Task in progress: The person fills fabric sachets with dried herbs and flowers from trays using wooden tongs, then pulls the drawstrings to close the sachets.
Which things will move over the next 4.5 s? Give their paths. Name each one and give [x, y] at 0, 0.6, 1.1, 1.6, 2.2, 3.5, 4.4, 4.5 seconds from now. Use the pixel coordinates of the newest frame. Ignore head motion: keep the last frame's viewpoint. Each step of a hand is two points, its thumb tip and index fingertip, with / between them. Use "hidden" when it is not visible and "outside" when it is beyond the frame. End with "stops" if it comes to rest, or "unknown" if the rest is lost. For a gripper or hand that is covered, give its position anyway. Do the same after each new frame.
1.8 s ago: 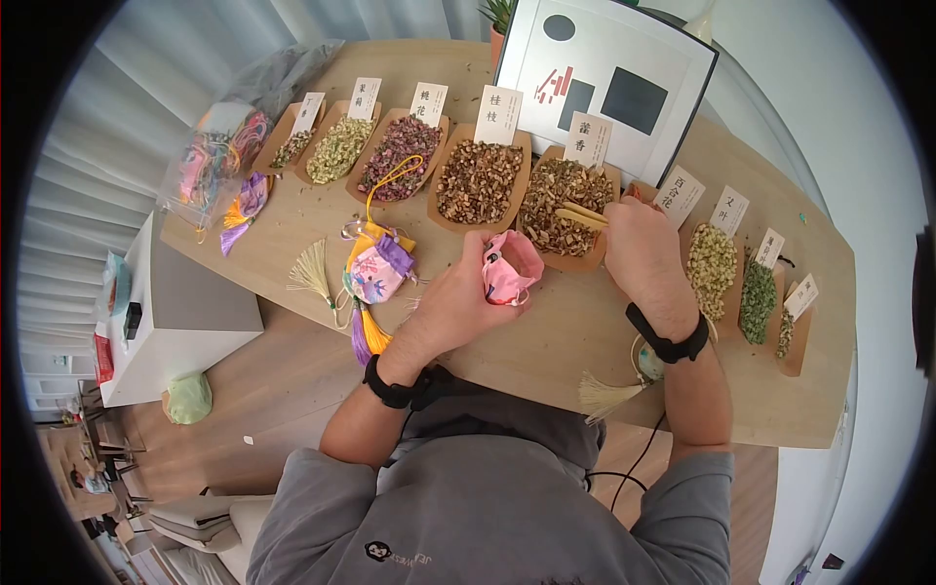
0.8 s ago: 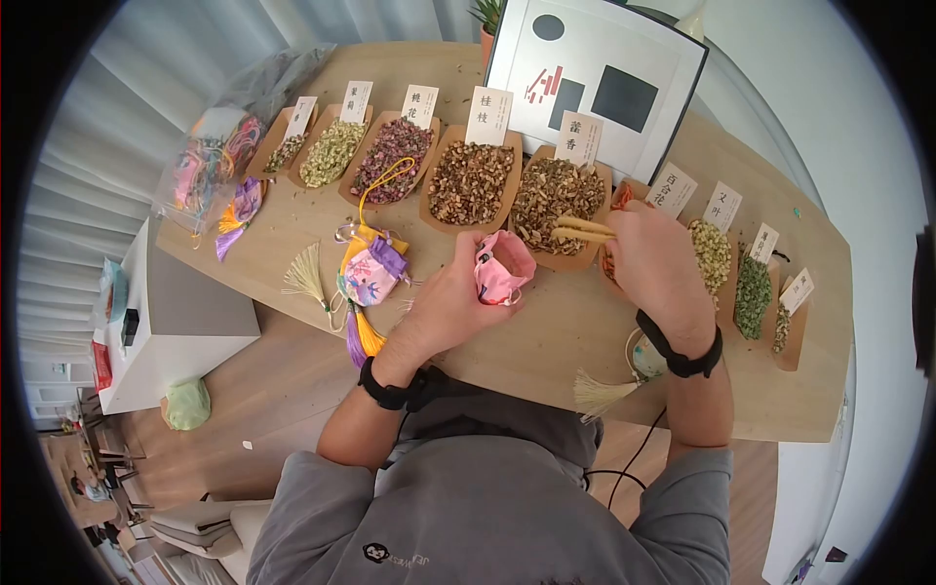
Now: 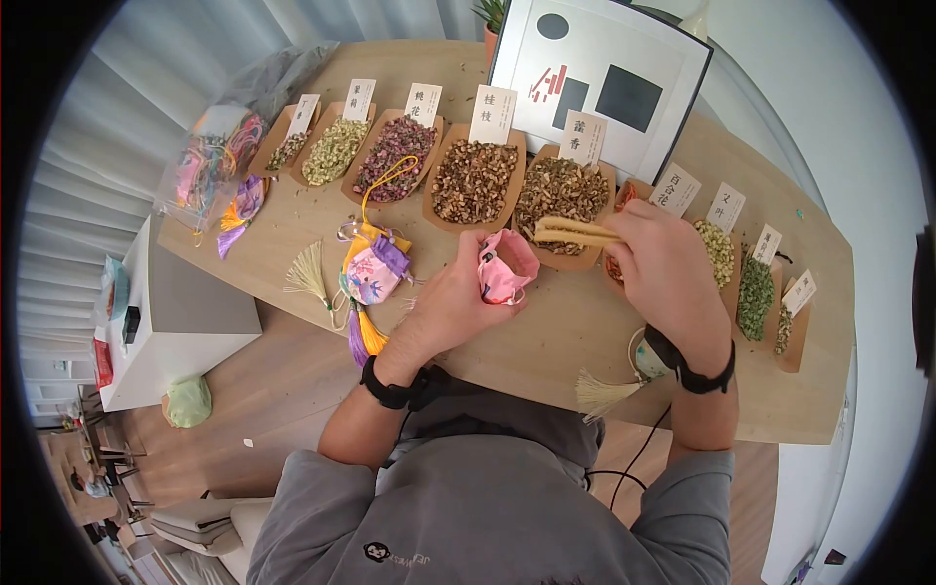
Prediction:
pink fabric sachet: [506, 266] [505, 268] [506, 267] [506, 267] [506, 267] [506, 270] [509, 287] [511, 285]
wooden tongs: [579, 231] [559, 231] [574, 227] [597, 212] [572, 231] [602, 219] [582, 242] [584, 239]
left hand: [516, 302]/[489, 237] [515, 303]/[490, 239] [515, 301]/[490, 240] [516, 301]/[490, 239] [518, 302]/[490, 237] [518, 302]/[491, 241] [524, 322]/[502, 259] [527, 320]/[505, 257]
right hand: [617, 248]/[618, 241] [595, 248]/[591, 243] [608, 244]/[610, 241] [627, 232]/[627, 228] [600, 239]/[605, 239] [628, 236]/[635, 235] [605, 254]/[617, 246] [610, 253]/[621, 245]

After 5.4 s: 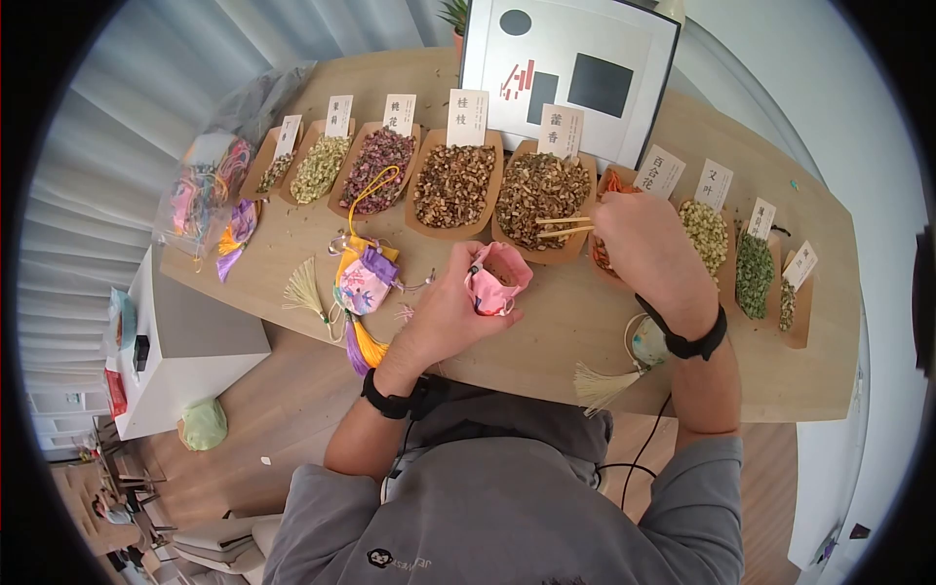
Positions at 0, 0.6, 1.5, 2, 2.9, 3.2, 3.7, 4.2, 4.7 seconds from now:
wooden tongs: [567, 227] [561, 224] [567, 232] [570, 221] [563, 220] [554, 229] [557, 219] [549, 238] [564, 241]
right hand: [611, 235]/[612, 231] [605, 241]/[608, 238] [608, 238]/[609, 235] [615, 225]/[613, 220] [601, 227]/[608, 232] [591, 232]/[596, 233] [594, 222]/[593, 222] [602, 246]/[607, 243] [605, 241]/[603, 236]

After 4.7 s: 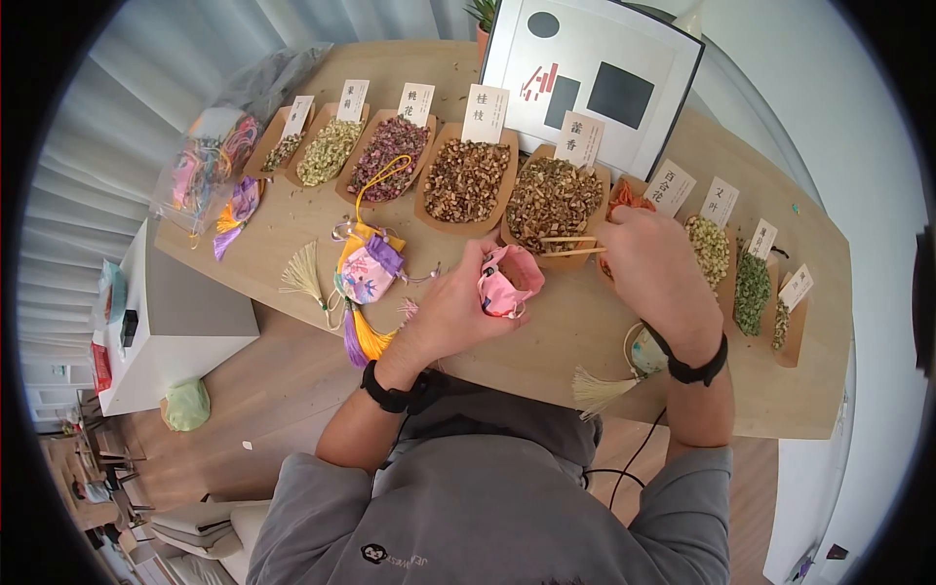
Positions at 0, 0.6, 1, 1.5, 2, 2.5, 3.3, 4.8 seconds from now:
wooden tongs: [575, 246] [564, 226] [577, 221] [555, 255] [577, 227] [572, 228] [588, 224] [550, 268]
right hand: [615, 249]/[614, 244] [599, 231]/[600, 232] [620, 233]/[618, 230] [607, 270]/[605, 259] [619, 245]/[617, 242] [611, 237]/[608, 235] [622, 244]/[624, 243] [589, 275]/[590, 263]

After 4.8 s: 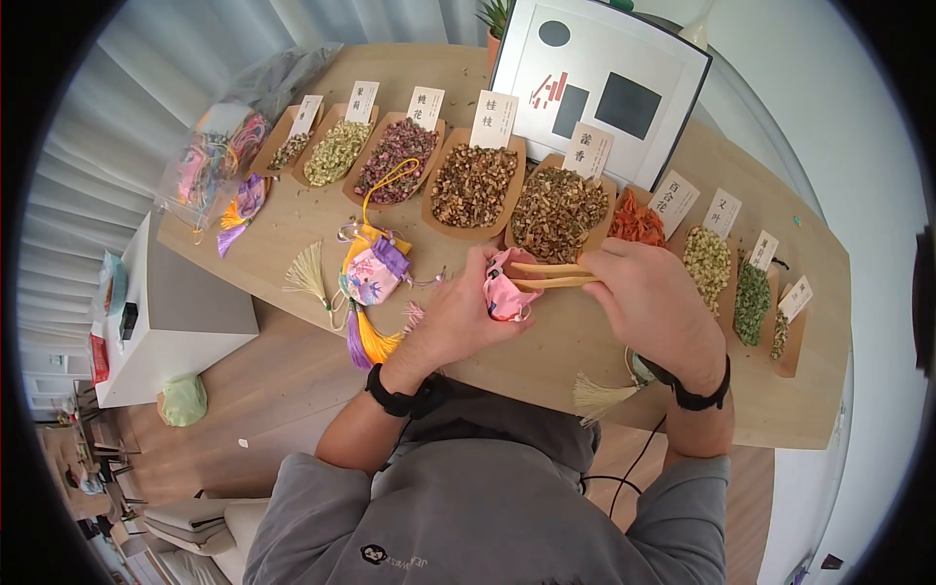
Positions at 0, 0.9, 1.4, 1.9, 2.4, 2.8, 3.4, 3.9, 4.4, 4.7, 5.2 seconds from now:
wooden tongs: [556, 275] [561, 236] [562, 233] [550, 245] [568, 231] [575, 244] [577, 242] [566, 238] [583, 237] [565, 273] [565, 243]
left hand: [525, 320]/[502, 242] [525, 326]/[501, 249] [526, 326]/[504, 252] [523, 328]/[503, 255] [526, 324]/[502, 259] [517, 321]/[496, 260] [522, 326]/[512, 249] [520, 324]/[507, 265] [521, 324]/[501, 261] [527, 322]/[499, 253] [528, 327]/[504, 264]
right hand: [594, 283]/[595, 271] [598, 253]/[597, 251] [603, 250]/[600, 249] [588, 260]/[586, 255] [612, 249]/[609, 245] [624, 268]/[618, 262] [610, 251]/[608, 251] [597, 245]/[598, 248] [631, 252]/[628, 246] [617, 283]/[616, 277] [601, 256]/[601, 256]

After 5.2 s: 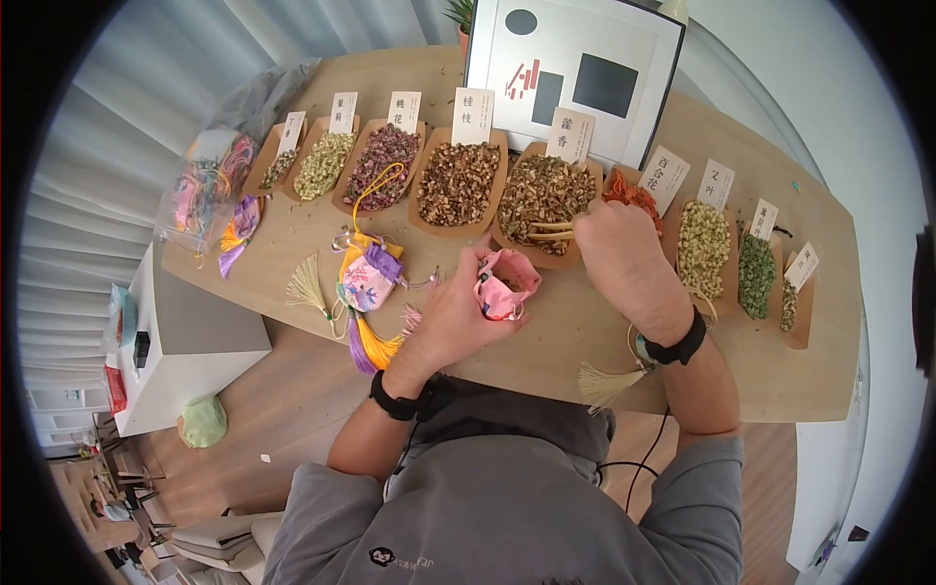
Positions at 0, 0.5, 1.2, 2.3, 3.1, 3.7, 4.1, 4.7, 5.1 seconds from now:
pink fabric sachet: [506, 285] [507, 281] [507, 285] [510, 291] [516, 290] [520, 304] [515, 298] [506, 273] [510, 277]
wooden tongs: [554, 231] [564, 226] [554, 225] [532, 167] [546, 210] [540, 240] [543, 219] [556, 216] [533, 272]
left hand: [524, 319]/[494, 258] [516, 313]/[488, 262] [517, 320]/[488, 254] [526, 325]/[489, 245] [524, 323]/[496, 262] [527, 337]/[509, 268] [533, 331]/[517, 259] [522, 295]/[494, 251] [524, 297]/[497, 254]
right hand: [592, 241]/[592, 240] [618, 237]/[613, 233] [591, 231]/[590, 232] [578, 188]/[567, 167] [592, 216]/[573, 196] [591, 257]/[573, 232] [586, 239]/[583, 228] [611, 243]/[593, 219] [602, 285]/[578, 260]

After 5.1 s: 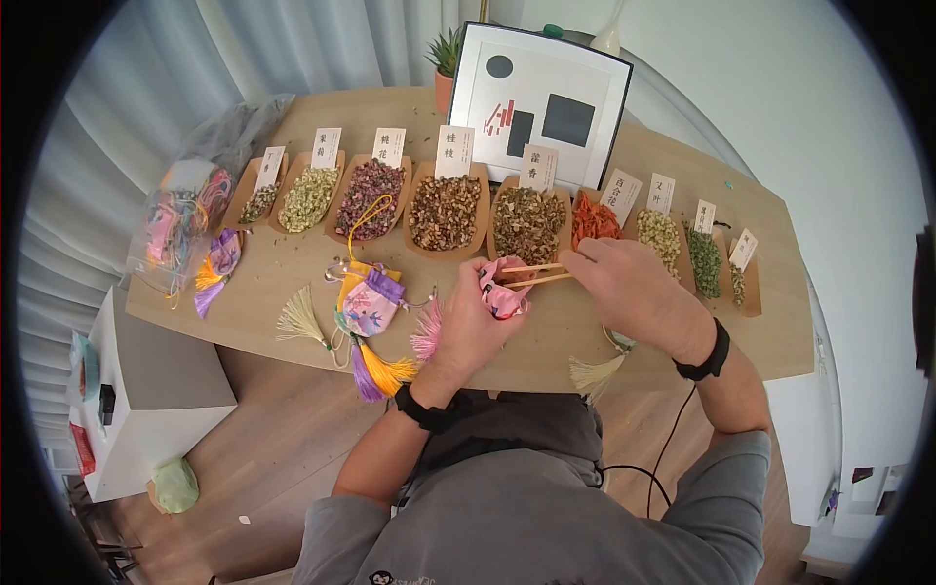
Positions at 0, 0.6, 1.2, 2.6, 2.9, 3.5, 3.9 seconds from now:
pink fabric sachet: [505, 288] [515, 295] [514, 295] [526, 306] stops
wooden tongs: [537, 273] [533, 234] [533, 246] [544, 256] [541, 243] [558, 220] [545, 242]
left hand: [518, 305]/[493, 269] [522, 313]/[497, 274] [523, 314]/[499, 273] [524, 323]/[508, 279] [529, 330]/[514, 279] stops
right hand: [594, 276]/[573, 258] [577, 238]/[571, 233] [571, 258]/[565, 249] [583, 264]/[574, 248] [577, 255]/[571, 239] [591, 233]/[592, 230] [580, 251]/[578, 243]

